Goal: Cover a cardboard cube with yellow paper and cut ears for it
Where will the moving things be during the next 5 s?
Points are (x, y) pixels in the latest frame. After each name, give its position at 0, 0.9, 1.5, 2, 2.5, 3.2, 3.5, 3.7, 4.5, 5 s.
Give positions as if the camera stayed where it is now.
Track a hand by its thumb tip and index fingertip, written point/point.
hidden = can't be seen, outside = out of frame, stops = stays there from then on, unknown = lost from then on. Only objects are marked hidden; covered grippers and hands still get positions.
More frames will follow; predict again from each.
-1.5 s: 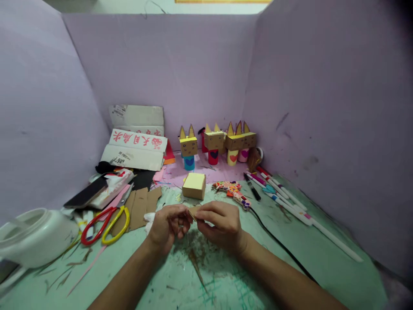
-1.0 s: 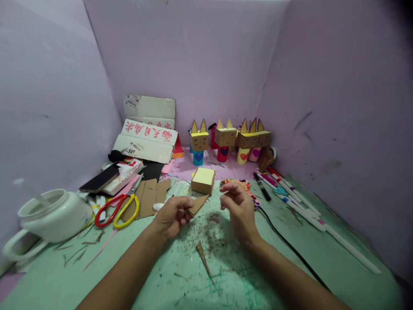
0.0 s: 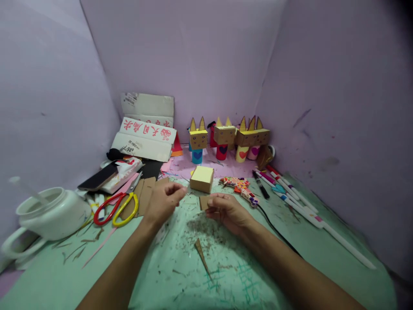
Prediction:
red and yellow scissors: (121, 204) (122, 199) (208, 201) (208, 209) (207, 210) (209, 213) (210, 214) (210, 215) (183, 199) (186, 204)
small cardboard triangle ear: (206, 202) (214, 191) (237, 176) (237, 179) (230, 185) (229, 189) (229, 188) (230, 188) (217, 202) (217, 202)
left hand: (185, 190)/(183, 195) (131, 196)/(127, 192) (213, 209)/(211, 195) (217, 236)/(222, 201) (218, 237)/(220, 203) (208, 230)/(218, 208) (205, 231)/(217, 211) (208, 227)/(216, 213) (205, 208)/(199, 186) (203, 206)/(201, 197)
right hand: (207, 204)/(208, 201) (215, 192)/(216, 189) (239, 177)/(241, 175) (241, 179)/(246, 176) (234, 185)/(236, 180) (233, 188)/(235, 184) (233, 187)/(235, 184) (233, 187)/(235, 184) (215, 206)/(215, 205) (210, 207)/(211, 205)

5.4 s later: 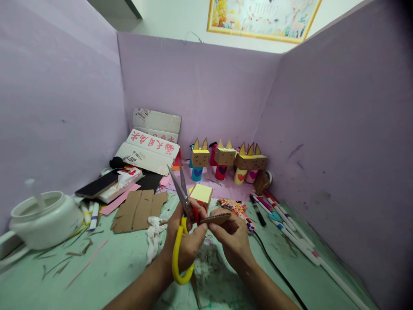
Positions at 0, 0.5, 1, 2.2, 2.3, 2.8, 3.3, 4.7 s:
red and yellow scissors: (187, 222) (179, 213) (180, 219) (202, 231) (202, 231) (203, 235) (203, 238) (200, 236)
small cardboard triangle ear: (217, 219) (215, 238) (199, 236) (222, 211) (222, 211) (225, 212) (225, 214) (220, 216)
left hand: (207, 223)/(200, 213) (196, 210)/(193, 203) (197, 227)/(196, 211) (206, 238)/(214, 216) (207, 238)/(214, 218) (203, 243)/(213, 227) (199, 247)/(210, 229) (196, 246)/(208, 227)
right hand: (209, 224)/(210, 221) (213, 233)/(209, 229) (209, 228)/(204, 223) (229, 209)/(231, 207) (229, 208)/(231, 206) (231, 208)/(234, 207) (231, 210)/(234, 210) (226, 212)/(228, 210)

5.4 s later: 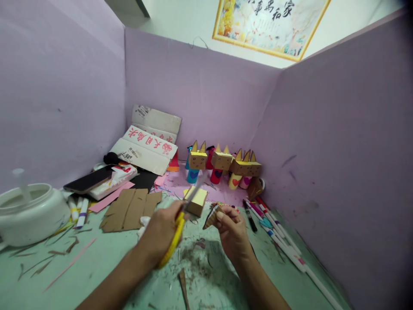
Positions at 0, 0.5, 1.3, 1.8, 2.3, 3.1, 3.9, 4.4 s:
red and yellow scissors: (180, 219) (124, 206) (115, 213) stops
small cardboard triangle ear: (212, 217) (209, 215) (196, 227) (202, 224) (196, 223) (124, 181) (132, 194) (137, 195)
blue triangle piece: hidden hidden (191, 219) (182, 227) (196, 245) (192, 247) stops
brown cardboard sheet: (132, 209) (132, 209) (132, 209) (132, 209) (132, 209) (132, 209) (156, 182) (166, 197)
left hand: (181, 217)/(183, 216) (129, 203)/(128, 200) (191, 218)/(187, 226) (182, 224)/(185, 225) (202, 231)/(199, 229) (120, 184)/(118, 185) (130, 196)/(131, 197) (136, 192)/(137, 190)
right hand: (219, 213)/(221, 212) (213, 209)/(215, 208) (199, 221)/(199, 213) (201, 217)/(202, 212) (204, 217)/(206, 219) (164, 212)/(171, 202) (159, 179)/(161, 173) (177, 196)/(180, 191)

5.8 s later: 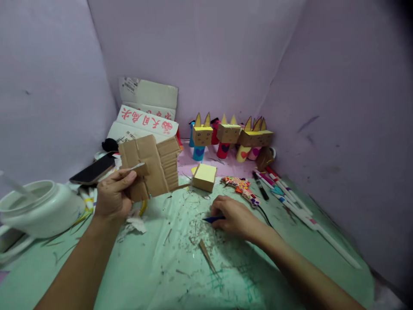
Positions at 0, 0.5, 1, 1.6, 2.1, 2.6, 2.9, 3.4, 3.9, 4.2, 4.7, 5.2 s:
small cardboard triangle ear: (139, 170) (142, 174) (188, 178) (186, 185) (174, 180) (178, 183) (176, 180) (151, 170) (182, 209) (187, 208) (179, 187) (194, 198)
brown cardboard sheet: (148, 167) (149, 175) (192, 180) (212, 174) (205, 184) (195, 205) (198, 197) (210, 191) (207, 205) (209, 203) (201, 181) (211, 183)
left hand: (133, 173)/(131, 170) (144, 179)/(142, 172) (188, 180)/(182, 181) (188, 186)/(185, 185) (176, 183)/(174, 182) (181, 187)/(177, 184) (180, 183)/(177, 182) (159, 176)/(154, 176) (181, 205)/(177, 210) (188, 203)/(186, 176) (182, 183)/(172, 172) (198, 195)/(192, 191)
right hand: (216, 222)/(212, 218) (285, 187)/(281, 187) (221, 182)/(216, 173) (219, 185)/(217, 172) (216, 193)/(212, 181) (217, 188)/(208, 189) (225, 189)/(212, 181) (220, 188)/(219, 173) (214, 198)/(210, 187) (217, 195)/(211, 185) (248, 173)/(232, 170) (202, 203)/(205, 214)

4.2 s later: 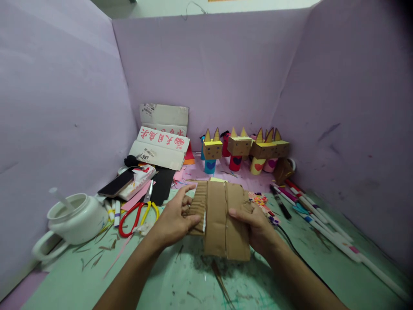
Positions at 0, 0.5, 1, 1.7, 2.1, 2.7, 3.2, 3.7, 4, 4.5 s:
small cardboard triangle ear: (199, 223) (191, 201) (206, 214) (197, 235) (188, 233) (203, 229) (217, 222) (213, 225) (211, 221) (212, 225)
brown cardboard sheet: (223, 219) (214, 195) (226, 197) (247, 243) (277, 164) (188, 191) stops
corrugated cardboard strip: hidden hidden hidden (193, 234) (188, 217) (200, 214) (212, 209) (209, 207) (208, 205) (211, 206)
left hand: (201, 219)/(199, 191) (194, 198)/(185, 186) (210, 210)/(205, 206) (200, 229)/(189, 233) (188, 223)/(192, 217) (207, 221)/(204, 216) (209, 206)/(211, 219) (215, 215)/(211, 214) stops
right hand: (230, 211)/(224, 200) (262, 188)/(245, 184) (215, 219)/(219, 231) (236, 214)/(229, 207) (257, 179)/(257, 186) (204, 208)/(207, 222) (213, 208)/(216, 214) (211, 212)/(213, 215) (215, 211)/(215, 219) (212, 217)/(212, 224)

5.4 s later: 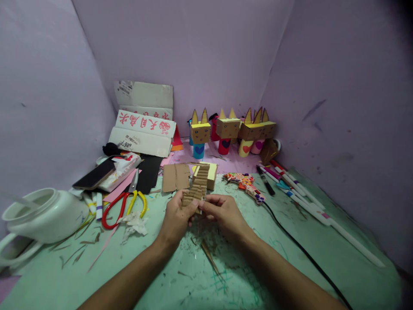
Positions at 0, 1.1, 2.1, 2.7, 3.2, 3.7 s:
corrugated cardboard strip: (197, 188) (201, 190) stops
left hand: (200, 199)/(196, 196) (204, 208)/(199, 199) (208, 209)/(205, 196) (208, 211)/(204, 198) (208, 208)/(203, 197) (206, 204)/(201, 200)
right hand: (197, 203)/(195, 208) (199, 201)/(202, 206) (205, 195)/(210, 200) (205, 196)/(209, 202) (201, 203)/(204, 205) (202, 203)/(203, 204)

